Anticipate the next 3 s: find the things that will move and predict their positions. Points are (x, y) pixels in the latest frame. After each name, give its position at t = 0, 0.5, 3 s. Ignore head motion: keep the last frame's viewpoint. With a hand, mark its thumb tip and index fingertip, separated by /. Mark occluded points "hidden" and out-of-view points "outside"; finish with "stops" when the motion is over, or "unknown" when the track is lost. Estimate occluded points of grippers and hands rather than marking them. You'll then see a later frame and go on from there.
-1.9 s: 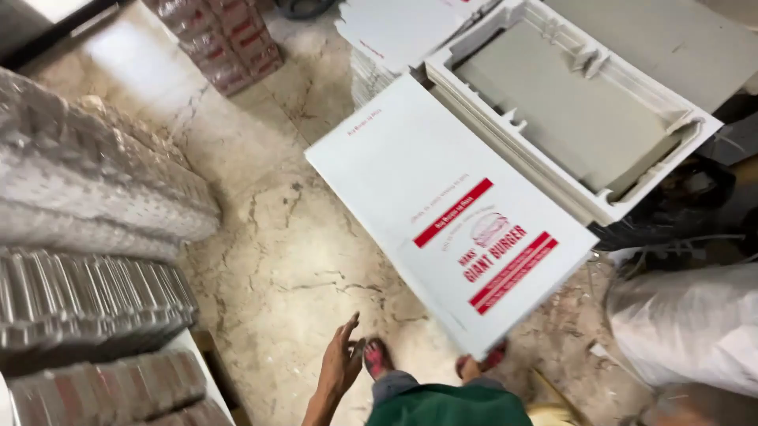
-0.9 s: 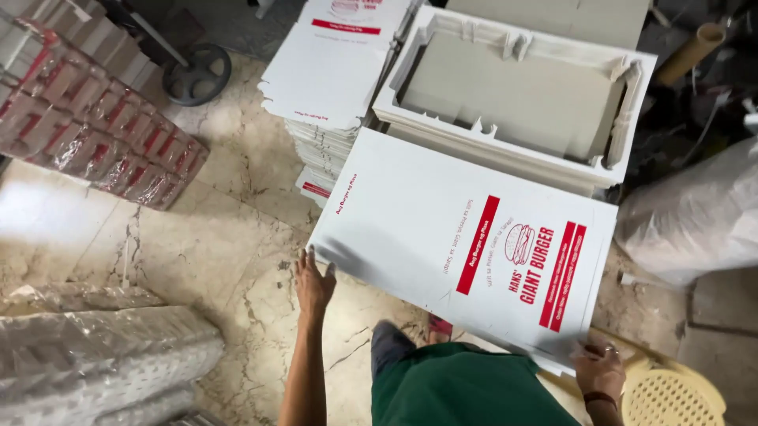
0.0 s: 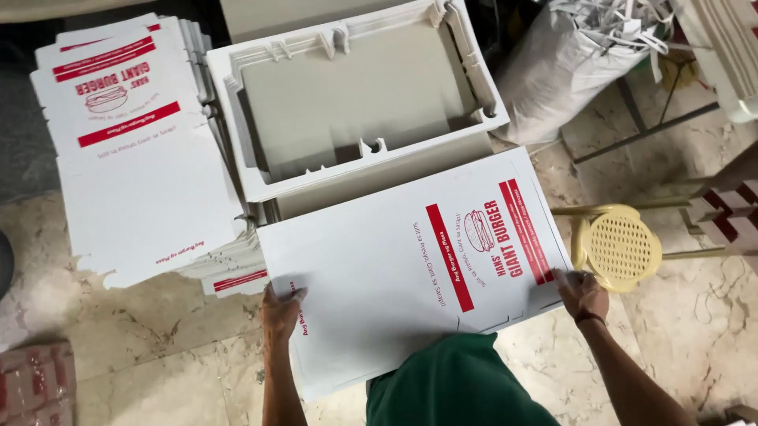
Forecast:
batch of white Giant Burger die-cut sheets: (415, 266) (423, 264) (472, 216)
left hand: (304, 288)/(280, 281) (344, 248)/(321, 223) (538, 153)/(516, 155)
right hand: (550, 269)/(572, 280) (574, 254)/(570, 269) (575, 271)/(561, 279)

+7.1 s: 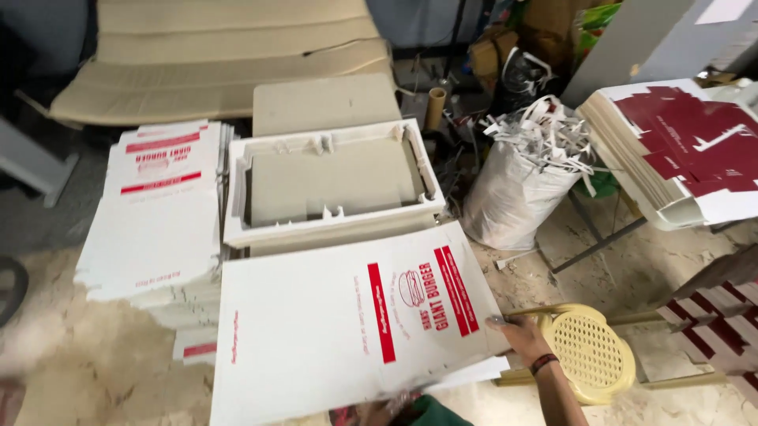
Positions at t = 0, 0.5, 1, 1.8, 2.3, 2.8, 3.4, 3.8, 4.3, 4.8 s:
batch of white Giant Burger die-cut sheets: (355, 322) (361, 319) (349, 320) (349, 319) (347, 312) (348, 342) (350, 357) (347, 349) (356, 346) (353, 336)
right hand: (485, 318)/(487, 318) (490, 319)/(488, 318) (535, 366)/(511, 388) (487, 336)/(482, 327) (496, 313)/(493, 294) (477, 372)/(478, 360) (487, 392)/(488, 389) (485, 378)/(490, 380) (491, 375)/(485, 372) (489, 387)/(499, 419)

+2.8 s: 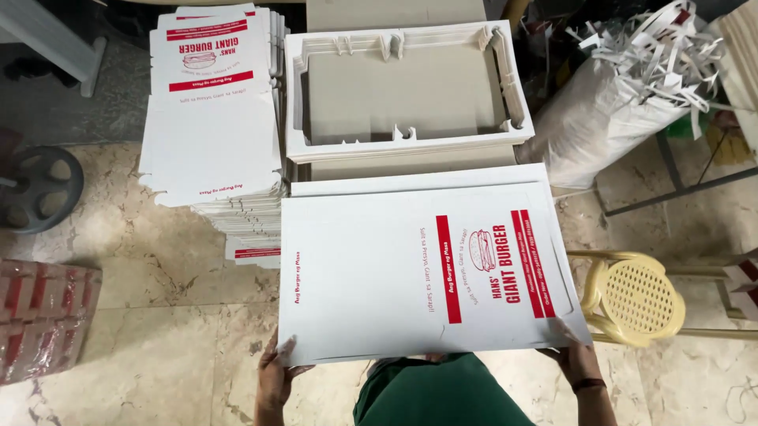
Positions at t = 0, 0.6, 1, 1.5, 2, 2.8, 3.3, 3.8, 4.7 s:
batch of white Giant Burger die-cut sheets: (426, 275) (422, 287) (420, 279) (434, 280) (431, 269) (422, 274) (410, 280) (413, 275) (413, 273)
left hand: (291, 341)/(283, 323) (293, 356)/(281, 338) (297, 357)/(291, 343) (454, 294)/(430, 276) (565, 311)/(528, 255) (525, 285)/(511, 241) (507, 204)/(501, 185) (510, 210)/(506, 189) (509, 214)/(513, 178)
right hand: (560, 319)/(558, 306) (561, 336)/(557, 332) (562, 323)/(560, 323) (570, 322)/(560, 317) (565, 332)/(570, 360) (582, 332)/(563, 340) (553, 255)/(563, 286) (537, 224)/(555, 240) (524, 199)/(535, 200)

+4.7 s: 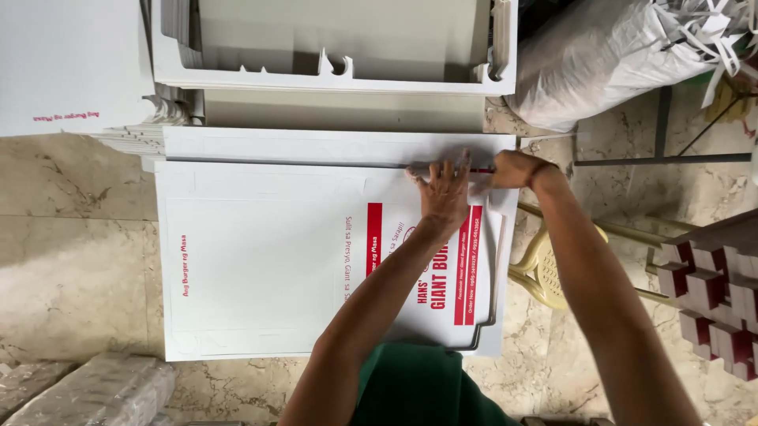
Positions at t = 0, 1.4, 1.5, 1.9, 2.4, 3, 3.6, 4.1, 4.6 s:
batch of white Giant Burger die-cut sheets: (326, 260) (334, 257) (330, 257) (333, 246) (347, 250) (341, 249) (341, 263) (351, 264) (351, 266)
left hand: (452, 204)/(467, 159) (370, 338)/(404, 322) (345, 342)/(381, 329) (324, 344)/(367, 339) (341, 346)/(375, 344) (327, 329)/(369, 324) (341, 337)/(383, 317) (323, 332)/(369, 319) (326, 327)/(368, 316)
right hand: (475, 186)/(489, 186) (456, 373)/(457, 355) (409, 361)/(401, 348) (366, 337)/(359, 343) (350, 337)/(342, 347) (348, 333)/(351, 334) (346, 334)/(331, 356) (342, 335)/(332, 356) (344, 347)/(329, 371)

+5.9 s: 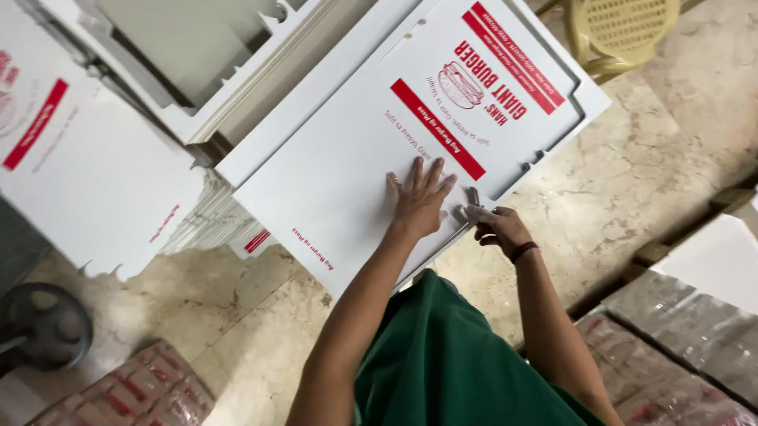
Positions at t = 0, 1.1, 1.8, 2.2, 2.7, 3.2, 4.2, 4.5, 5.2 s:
batch of white Giant Burger die-cut sheets: (415, 136) (407, 164) (405, 172) (406, 161) (403, 167) (412, 148) (434, 169) (459, 162) (408, 186)
left hand: (438, 211)/(452, 179) (349, 298)/(367, 244) (338, 290)/(365, 241) (339, 268)/(368, 236) (322, 273)/(347, 209) (327, 272)/(348, 208) (411, 104)/(404, 96) (350, 170)/(340, 146) (370, 258)/(363, 245)
right hand: (474, 211)/(480, 220) (367, 309)/(372, 310) (348, 306)/(352, 322) (348, 304)/(348, 318) (334, 307)/(326, 313) (352, 315)/(342, 314) (441, 244)/(436, 243) (506, 240)/(501, 231) (420, 85)/(411, 68)

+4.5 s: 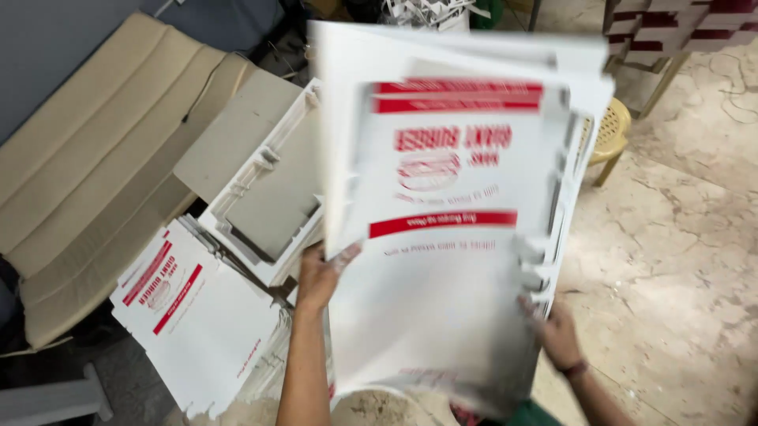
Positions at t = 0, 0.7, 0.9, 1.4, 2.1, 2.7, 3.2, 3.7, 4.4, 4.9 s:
batch of white Giant Burger die-cut sheets: (444, 237) (427, 275) (413, 275) (422, 281) (417, 257) (408, 258) (415, 240) (418, 239) (425, 237) (426, 231)
left hand: (357, 246)/(353, 238) (408, 345)/(404, 340) (417, 357)/(410, 351) (387, 373)/(401, 380) (373, 384)/(356, 389) (541, 210)/(511, 183) (533, 206)/(515, 183) (541, 195)/(514, 173) (536, 205)/(513, 177) (523, 209)/(512, 178)
right hand: (523, 302)/(519, 296) (414, 202)/(408, 195) (409, 200)/(401, 197) (552, 176)/(555, 195) (529, 199)/(538, 209) (546, 209)/(546, 203) (542, 190)/(549, 214) (542, 186)/(538, 207) (545, 191)/(548, 206) (540, 174)/(551, 194)

